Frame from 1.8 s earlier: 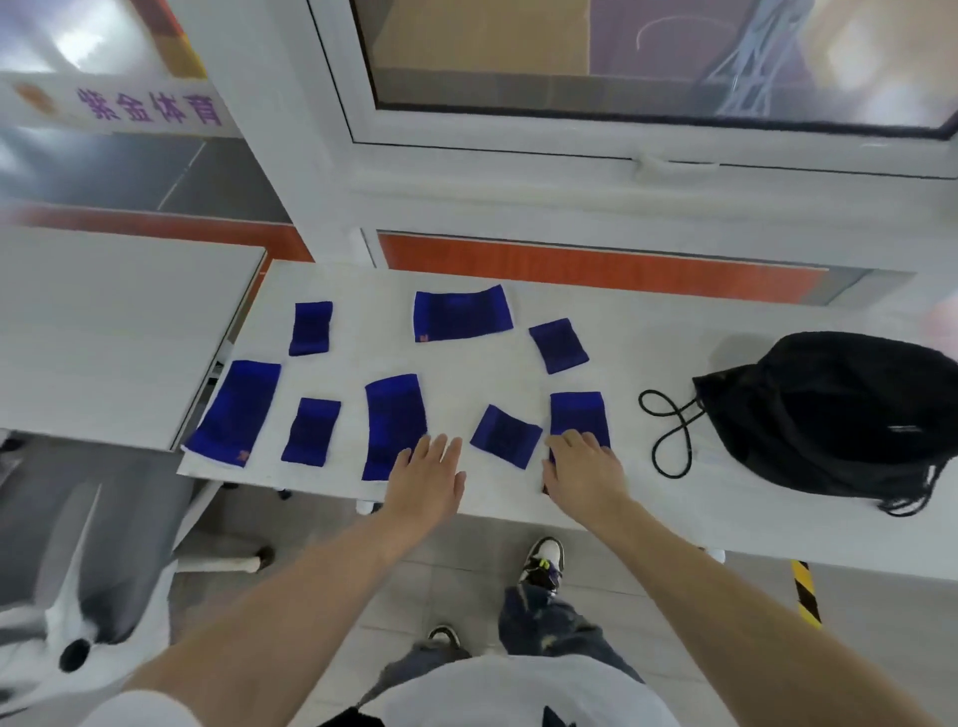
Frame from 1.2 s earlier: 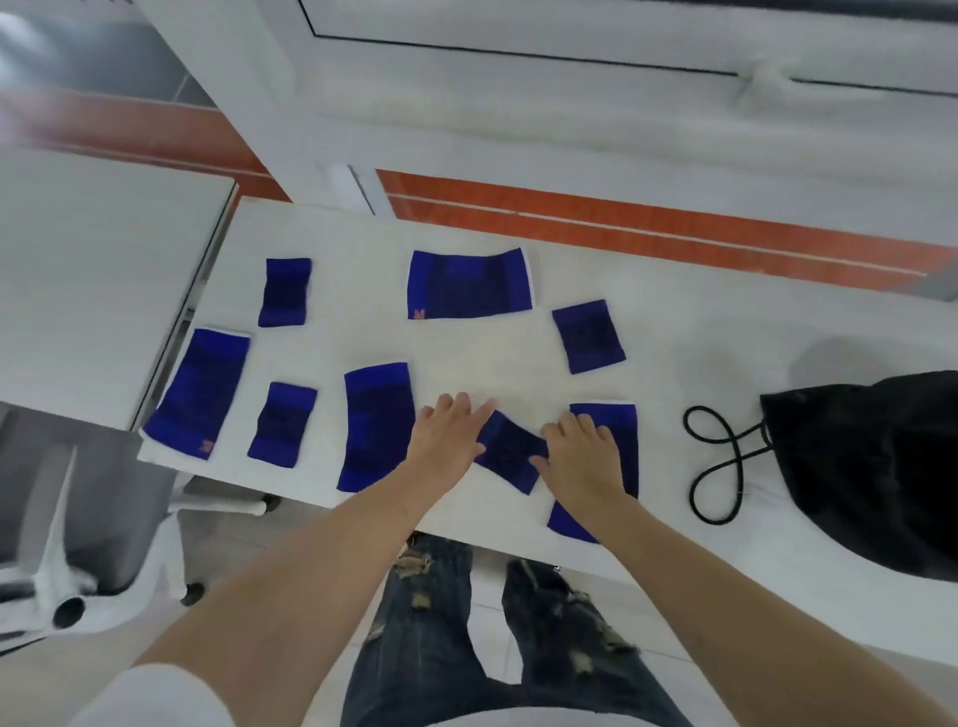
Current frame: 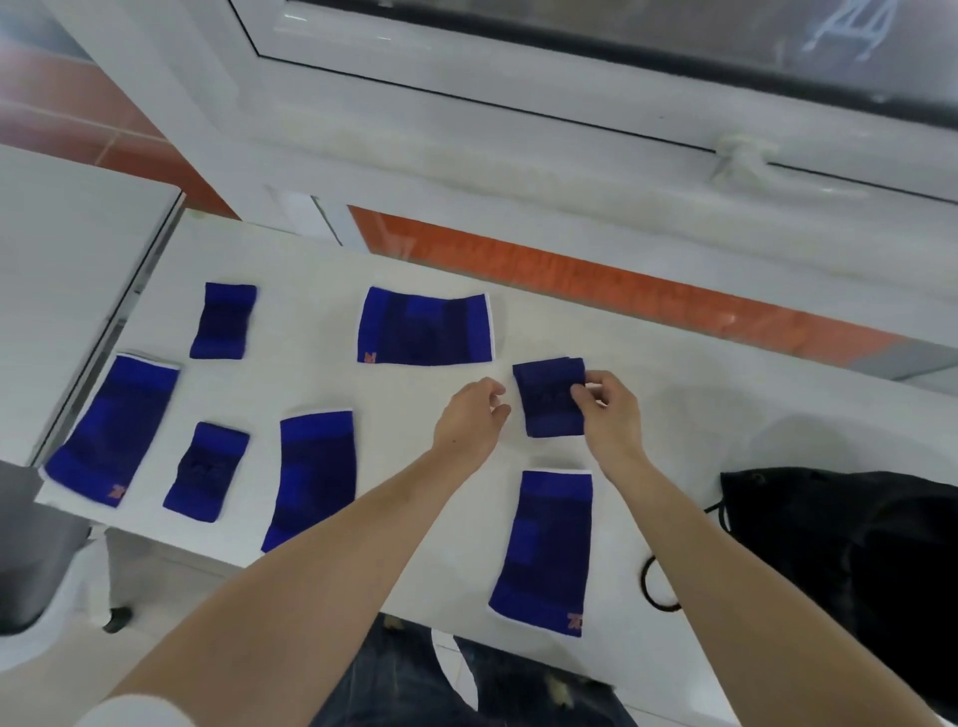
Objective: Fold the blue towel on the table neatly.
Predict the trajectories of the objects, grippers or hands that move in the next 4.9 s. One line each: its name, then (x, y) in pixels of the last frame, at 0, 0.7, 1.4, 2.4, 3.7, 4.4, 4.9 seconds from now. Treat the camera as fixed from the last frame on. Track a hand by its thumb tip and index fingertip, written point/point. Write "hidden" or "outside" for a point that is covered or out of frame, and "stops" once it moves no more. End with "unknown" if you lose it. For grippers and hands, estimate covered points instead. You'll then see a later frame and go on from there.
small blue fabric sleeve: (549, 397) (544, 398) (526, 400) (515, 409) stops
left hand: (500, 401)/(497, 388) (510, 400)/(518, 411) (500, 401)/(514, 403) (485, 416)/(483, 396) (477, 435)/(504, 405) (476, 441)/(502, 407) (484, 451)/(502, 408)
right hand: (582, 387)/(576, 381) (567, 381)/(569, 387) (547, 387)/(543, 380) (533, 410)/(542, 405) (536, 396)/(536, 403) (535, 414)/(534, 381) (535, 412)/(533, 379)

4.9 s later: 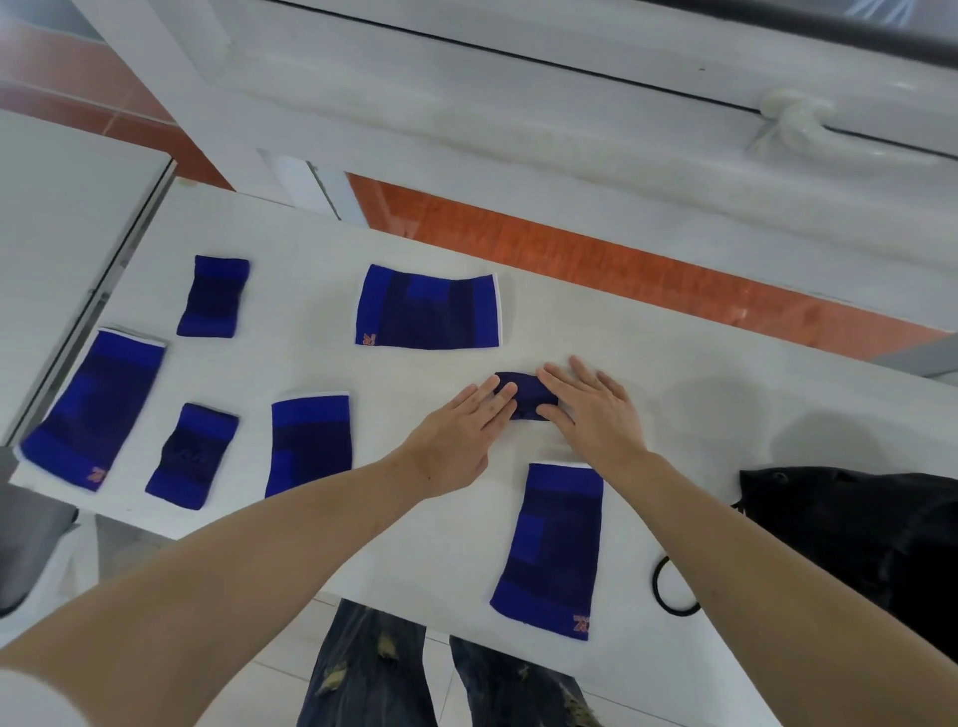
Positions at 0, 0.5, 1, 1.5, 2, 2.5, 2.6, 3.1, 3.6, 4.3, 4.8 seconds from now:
small blue fabric sleeve: (192, 456) (192, 456) (192, 456) (192, 456) (184, 457) (158, 400) (155, 377) (181, 292) (206, 293) (225, 317) (225, 284)
small blue fabric sleeve: (214, 297) (214, 297) (214, 297) (214, 297) (214, 297) (214, 297) (214, 297) hidden hidden (233, 322) (233, 289)
left hand: (488, 442)/(508, 397) (490, 424)/(502, 385) (336, 462)/(328, 423) (137, 488)/(140, 458) (156, 497)/(155, 459) (151, 424)/(158, 418) (148, 397)/(157, 400) (153, 309)/(155, 301) (167, 303)/(177, 298) (210, 311)/(216, 308) (199, 302)/(202, 284)
right hand: (544, 402)/(542, 367) (559, 407)/(557, 385) (425, 424)/(427, 400) (222, 419)/(227, 403) (213, 430)/(220, 414) (161, 367)/(162, 363) (155, 337)/(156, 331) (198, 261)/(196, 253) (225, 266)/(231, 259) (235, 286)/(235, 282) (243, 293)/(234, 275)

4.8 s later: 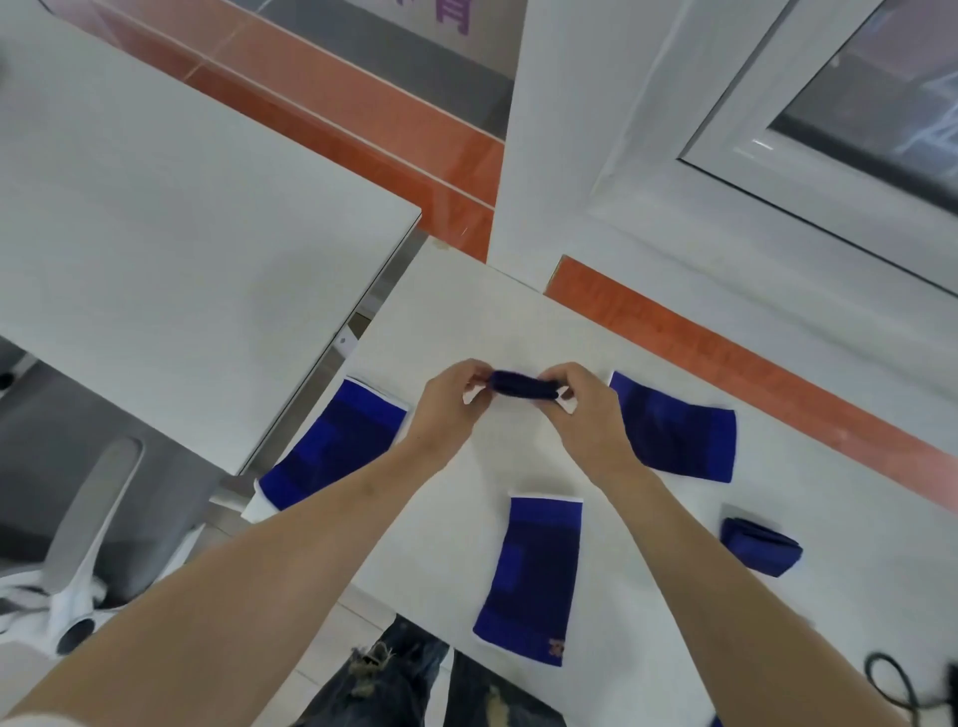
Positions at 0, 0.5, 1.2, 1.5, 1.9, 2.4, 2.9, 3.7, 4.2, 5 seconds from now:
small blue fabric sleeve: (524, 385) (511, 423) stops
small blue fabric sleeve: (524, 388) (511, 417) stops
large blue sleeve with white trim: (796, 641) (796, 641) (796, 641) (796, 641) (796, 641) (796, 641) (796, 641) (796, 641) (763, 693) outside
large blue sleeve with white trim: (533, 579) (533, 579) (533, 579) (533, 579) (533, 579) (533, 579) (533, 579) (533, 579) (533, 579) (667, 658)
left hand: (487, 393)/(494, 376) (484, 432)/(487, 426) (477, 427)/(487, 411) (462, 453)/(494, 424) (469, 451)/(500, 419) (468, 454)/(503, 421) (480, 472)/(507, 431) (537, 638)/(552, 588) (623, 698)/(643, 652) (700, 705)/(695, 673)
right hand: (540, 398)/(539, 382) (527, 436)/(532, 423) (526, 413)/(546, 404) (531, 434)/(533, 403) (534, 440)/(535, 403) (535, 439)/(536, 402) (552, 441)/(555, 411) (674, 665)/(666, 641) (770, 723)/(774, 690) outside/(816, 691)

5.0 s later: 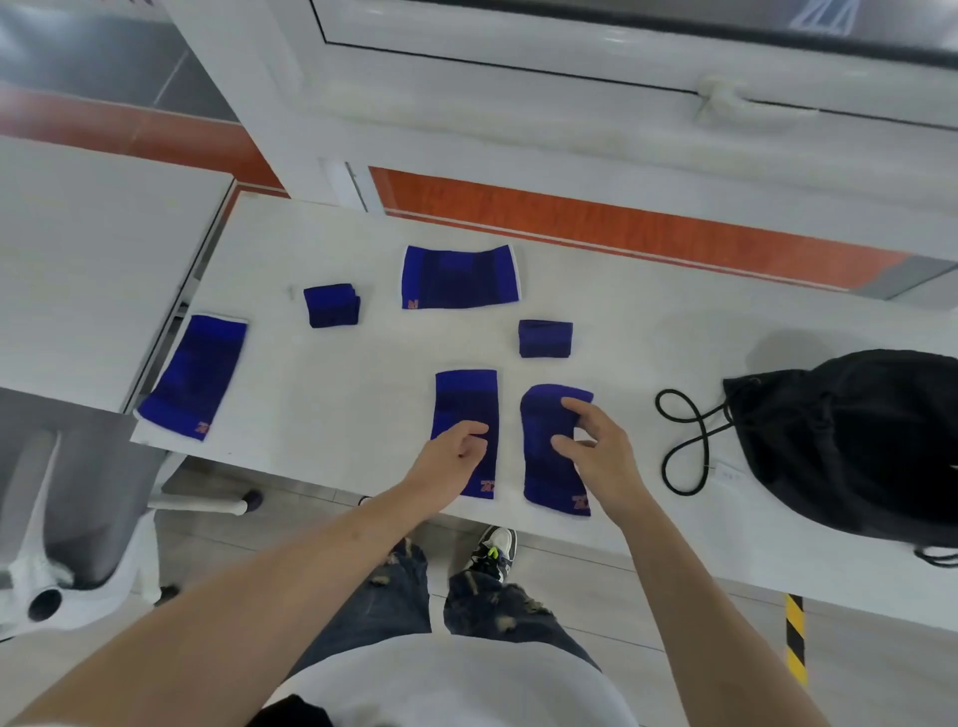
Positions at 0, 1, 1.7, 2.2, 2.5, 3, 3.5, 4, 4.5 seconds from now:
large blue sleeve with white trim: (555, 448) (456, 427) (459, 432) (461, 436) (460, 451) (461, 445) (466, 418) (472, 412) (477, 410)
large blue sleeve with white trim: (465, 426) hidden hidden hidden (465, 455) (465, 450) (470, 422) (474, 414) (479, 412)
left hand: (480, 441)/(486, 428) (420, 448)/(434, 413) (437, 463)/(439, 420) (437, 496)/(446, 468) (412, 516)/(439, 496) (426, 481)/(433, 476) (435, 450)/(437, 427) (442, 419)/(443, 424) (443, 435)/(455, 397)
right hand: (559, 435)/(563, 402) (492, 439)/(486, 390) (485, 443)/(485, 399) (502, 475)/(488, 460) (502, 494)/(489, 475) (503, 517)/(487, 479) (499, 446)/(497, 443) (502, 412)/(506, 423) (500, 421)/(504, 392)

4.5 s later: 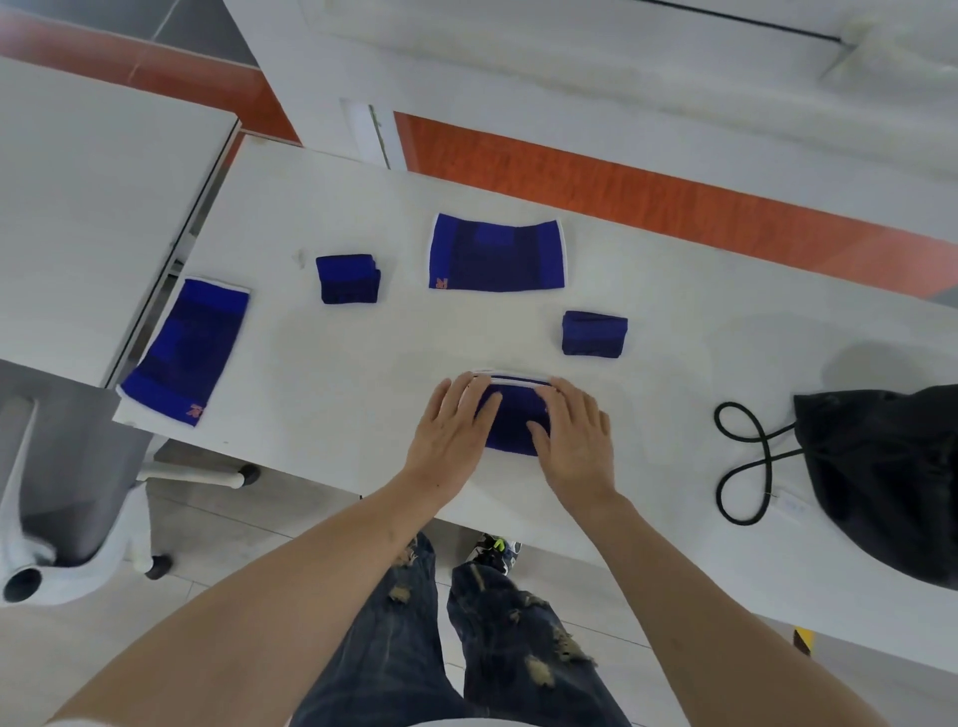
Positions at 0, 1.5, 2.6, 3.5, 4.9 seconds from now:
large blue sleeve with white trim: (497, 255) (497, 255) (380, 247) (280, 341) (203, 350)
large blue sleeve with white trim: (187, 351) (187, 351) (187, 351) (168, 350) outside
left hand: (470, 438)/(486, 397) (417, 367)/(406, 332) (332, 372)/(340, 344) (183, 408)/(219, 397) (168, 330)/(192, 319)
right hand: (538, 427)/(544, 395) (484, 312)/(478, 288) (409, 256)/(406, 252) (287, 317)/(286, 314) (216, 350)/(191, 333)

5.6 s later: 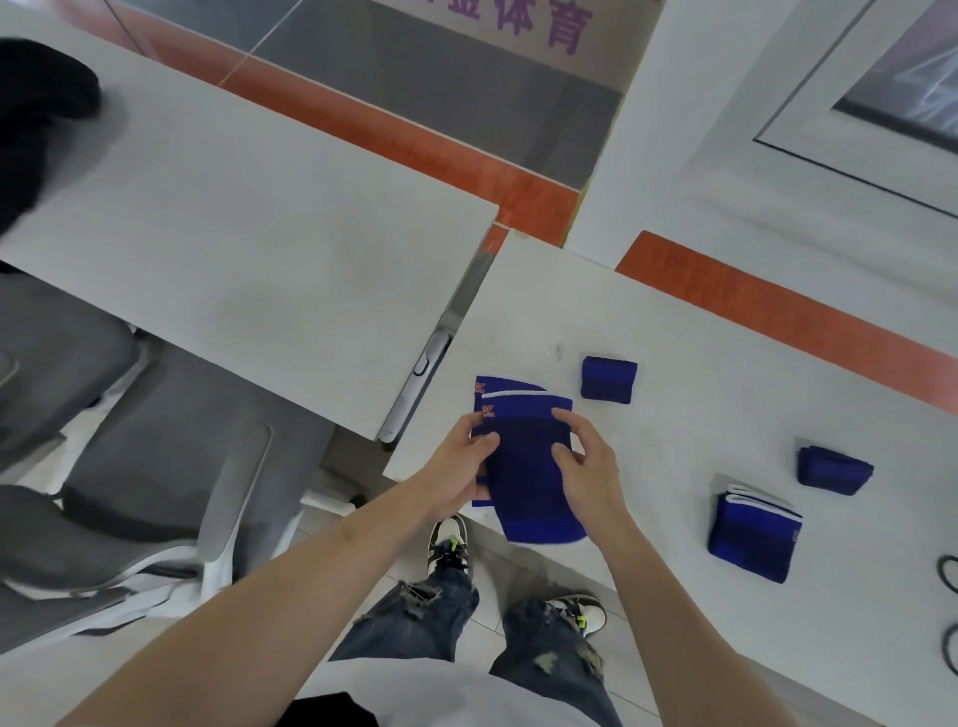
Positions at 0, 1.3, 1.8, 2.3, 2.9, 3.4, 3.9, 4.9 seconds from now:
large blue sleeve with white trim: (531, 466) (510, 440) (510, 440) (518, 424) (523, 430) stops
large blue sleeve with white trim: (501, 387) hidden hidden (514, 414) (527, 430) (532, 434) (532, 430) (545, 417)
left hand: (496, 438)/(502, 423) (474, 480)/(477, 422) (491, 426)/(470, 400) (495, 398)/(512, 400) (473, 459)/(493, 441) (490, 442)/(483, 414) (486, 444)/(491, 426) (517, 452)/(518, 410)
right hand: (561, 445)/(554, 412) (525, 447)/(532, 401) (528, 449)/(543, 402) (547, 404)/(568, 386) (555, 461)/(548, 443) (556, 439)/(558, 448) (556, 444)/(573, 432) (543, 453)/(556, 414)

